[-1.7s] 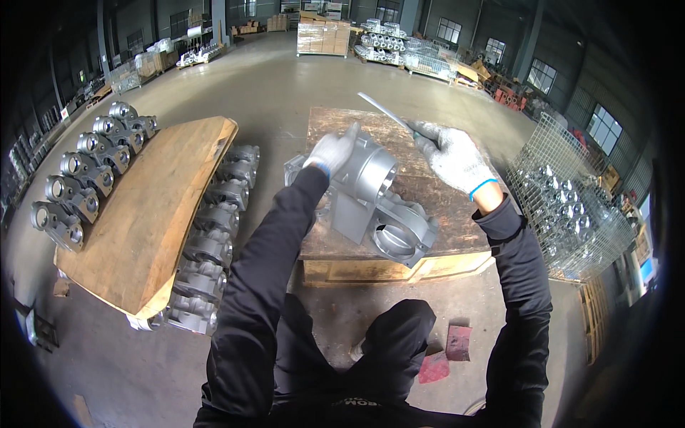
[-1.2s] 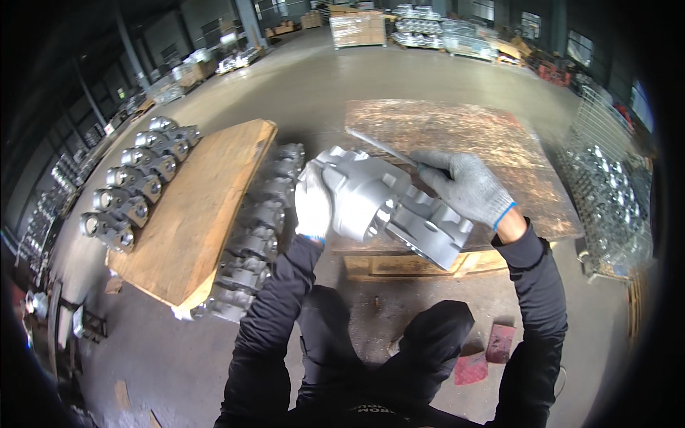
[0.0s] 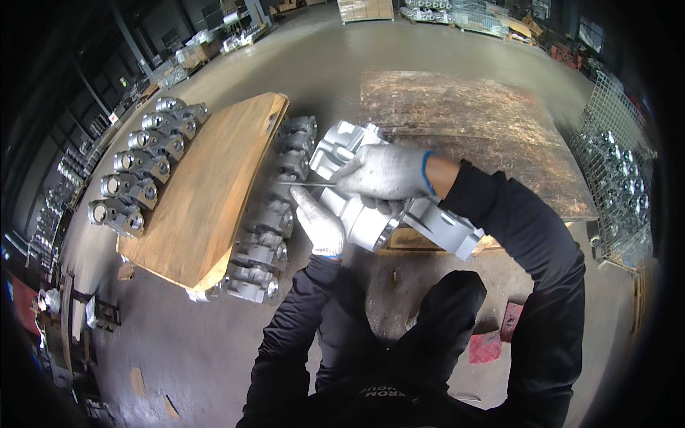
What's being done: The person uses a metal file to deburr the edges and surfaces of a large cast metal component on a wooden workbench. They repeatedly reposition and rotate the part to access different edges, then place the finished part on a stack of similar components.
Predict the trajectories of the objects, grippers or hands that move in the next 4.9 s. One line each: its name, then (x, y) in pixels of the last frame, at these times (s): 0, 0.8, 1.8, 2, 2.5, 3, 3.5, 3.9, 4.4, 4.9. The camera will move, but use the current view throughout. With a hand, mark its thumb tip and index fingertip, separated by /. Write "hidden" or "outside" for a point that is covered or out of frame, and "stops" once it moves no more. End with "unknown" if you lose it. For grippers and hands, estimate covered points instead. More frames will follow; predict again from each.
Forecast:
large silver cast metal housing: (380, 205) (418, 171) (427, 158) (426, 151) (418, 152) (369, 185) (368, 190) (362, 188) (357, 186) (346, 189)
metal file with green handle: (323, 185) (508, 198) (481, 200) (478, 188) (488, 203) (468, 216) (467, 215) (466, 209) (469, 206) (462, 220)
left hand: (301, 194)/(293, 182) (357, 106)/(364, 125) (401, 73)/(399, 73) (383, 67)/(380, 76) (342, 98)/(356, 110) (292, 220)/(300, 211) (293, 225)/(303, 217) (306, 232)/(295, 221) (311, 234)/(296, 222) (293, 232)/(292, 223)
right hand: (341, 183)/(337, 185) (487, 215)/(493, 219) (446, 226)/(463, 228) (448, 212)/(468, 215) (490, 221)/(486, 210) (465, 247)/(470, 226) (465, 254)/(470, 233) (463, 246)/(468, 225) (472, 235)/(473, 216) (468, 240)/(462, 229)

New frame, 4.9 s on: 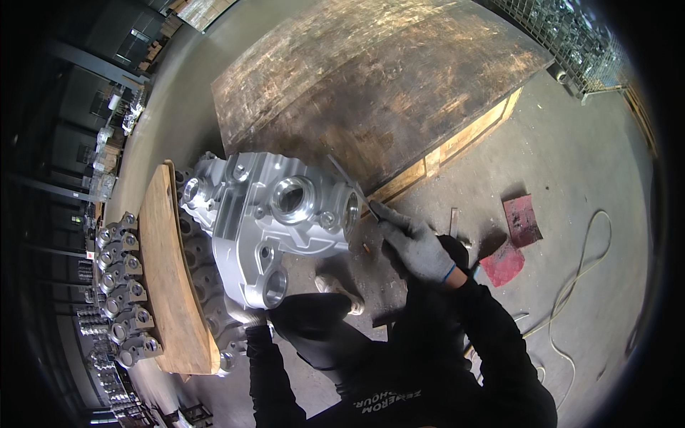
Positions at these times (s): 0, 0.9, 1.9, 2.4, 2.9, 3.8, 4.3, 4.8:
large silver cast metal housing: (255, 216) (252, 225) (257, 226) hidden hidden (257, 224) (257, 219) (268, 208)
metal file with green handle: (360, 194) (371, 197) (379, 192) (392, 193) (383, 189) (380, 194) (358, 183) (371, 194)
right hand: (377, 217)/(369, 200) (391, 226)/(385, 209) (416, 215)/(398, 193) (444, 216)/(418, 192) (431, 213)/(412, 196) (414, 216)/(394, 199) (380, 228)/(373, 210) (377, 227)/(376, 208)

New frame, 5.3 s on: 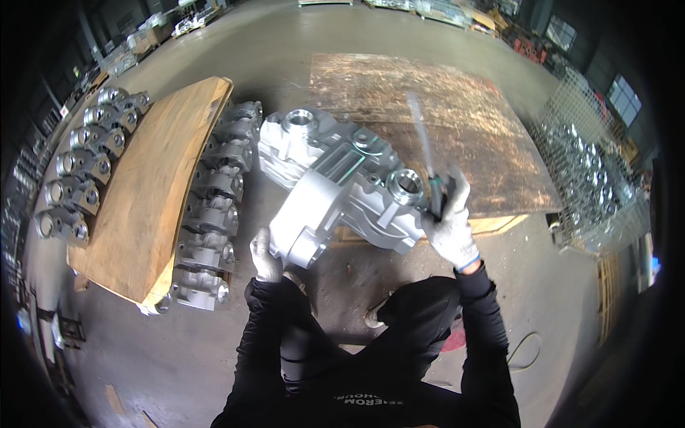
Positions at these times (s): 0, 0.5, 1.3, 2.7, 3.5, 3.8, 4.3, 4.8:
large silver cast metal housing: (334, 182) (337, 178) (330, 180) (331, 178) (323, 179) (316, 184) (316, 188) (327, 189)
metal file with green handle: (427, 155) (303, 101) (276, 111) (271, 115) (265, 119) (265, 124) (258, 139) (249, 146)
left hand: (258, 229)/(269, 229) (282, 236)/(293, 246) (289, 238)/(293, 253) (295, 236)/(301, 251) (295, 232)/(303, 243) (294, 231)/(300, 248) stops
right hand: (426, 212)/(449, 171) (315, 88)/(319, 88) (285, 101)/(291, 97) (289, 112)/(289, 113) (276, 121)/(277, 123) (280, 126)/(279, 128) (271, 142)/(273, 143) (268, 140)/(264, 139)

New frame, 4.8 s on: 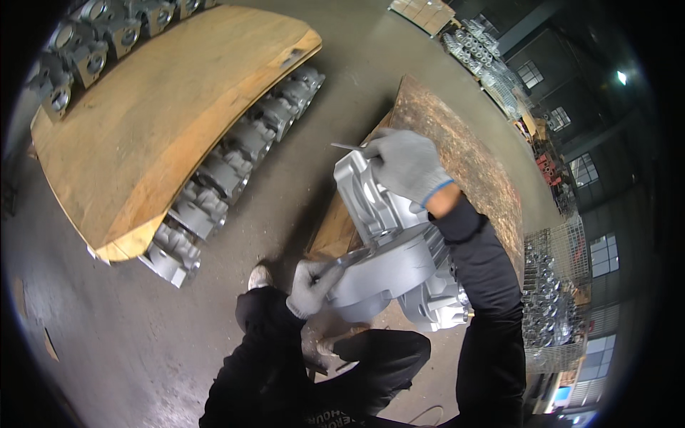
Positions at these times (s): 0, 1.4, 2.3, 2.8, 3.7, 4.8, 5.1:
metal file with green handle: (353, 148) (424, 150) (396, 142) (406, 141) (412, 141) (393, 135) (407, 139)
left hand: (340, 267)/(336, 286) (326, 275)/(322, 295) (314, 290)/(318, 294) (324, 283)/(317, 299) (334, 280)/(330, 296) (331, 276)/(330, 291) (320, 270)/(323, 285)
right hand: (384, 160)/(374, 152) (457, 175)/(449, 156) (433, 157)/(421, 143) (431, 157)/(419, 144) (436, 157)/(425, 142) (423, 148)/(414, 138) (432, 153)/(424, 144)

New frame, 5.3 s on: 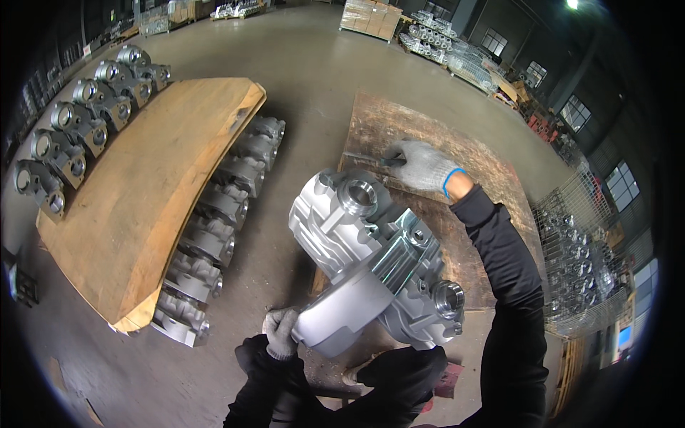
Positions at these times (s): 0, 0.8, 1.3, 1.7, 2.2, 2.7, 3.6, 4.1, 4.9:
large silver cast metal housing: (375, 262) (371, 264) (370, 267) (368, 266) (368, 269) (372, 269) (369, 266) (364, 266) (358, 258)
metal file with green handle: (385, 162) (354, 160) (367, 168) (386, 186) (398, 196) (412, 205) (456, 251) (454, 270) (464, 285)
left hand: (291, 313)/(301, 326) (294, 313)/(303, 327) (295, 312)/(306, 326) (293, 313)/(303, 328) (293, 309)/(301, 325) (291, 306)/(297, 320) (285, 299)/(289, 316) (278, 297)/(280, 315) (268, 294)/(283, 303)
right hand: (391, 167)/(388, 158) (367, 160)/(374, 155) (382, 174)/(388, 171) (393, 186)/(397, 186) (405, 203)/(411, 202) (430, 214)/(432, 206) (457, 254)/(454, 247) (458, 269)/(455, 268) (467, 291)/(465, 284)

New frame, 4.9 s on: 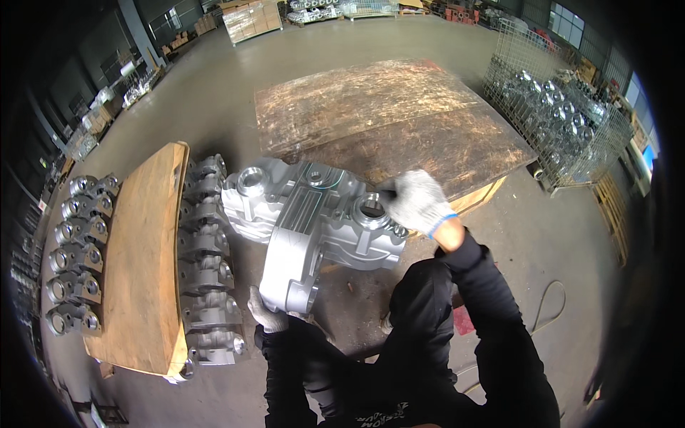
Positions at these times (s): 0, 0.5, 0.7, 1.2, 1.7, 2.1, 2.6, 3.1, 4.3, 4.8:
large silver cast metal housing: (303, 221) (296, 225) (290, 226) (283, 228) (291, 231) (300, 229) (301, 222) (317, 168) (346, 197) (359, 205)
metal file with green handle: (378, 192) (394, 199) (397, 201) (398, 207) (398, 173) (329, 182) (369, 197) (443, 180) (480, 178) (481, 168)
left hand: (250, 287)/(265, 288) (248, 293)/(249, 286) (236, 294)/(242, 284) (230, 298)/(238, 285) (242, 298)/(246, 291) (257, 296)/(258, 290) (256, 284)/(248, 274) (266, 118)/(262, 123) (240, 224)/(243, 219) (254, 242)/(251, 237)
right hand: (381, 196)/(382, 191) (396, 203)/(394, 202) (397, 200)/(395, 199) (410, 216)/(402, 214) (418, 185)/(413, 180) (338, 192)/(338, 189) (379, 197)/(372, 196) (441, 206)/(436, 201) (450, 201)/(450, 205) (461, 180)/(457, 190)

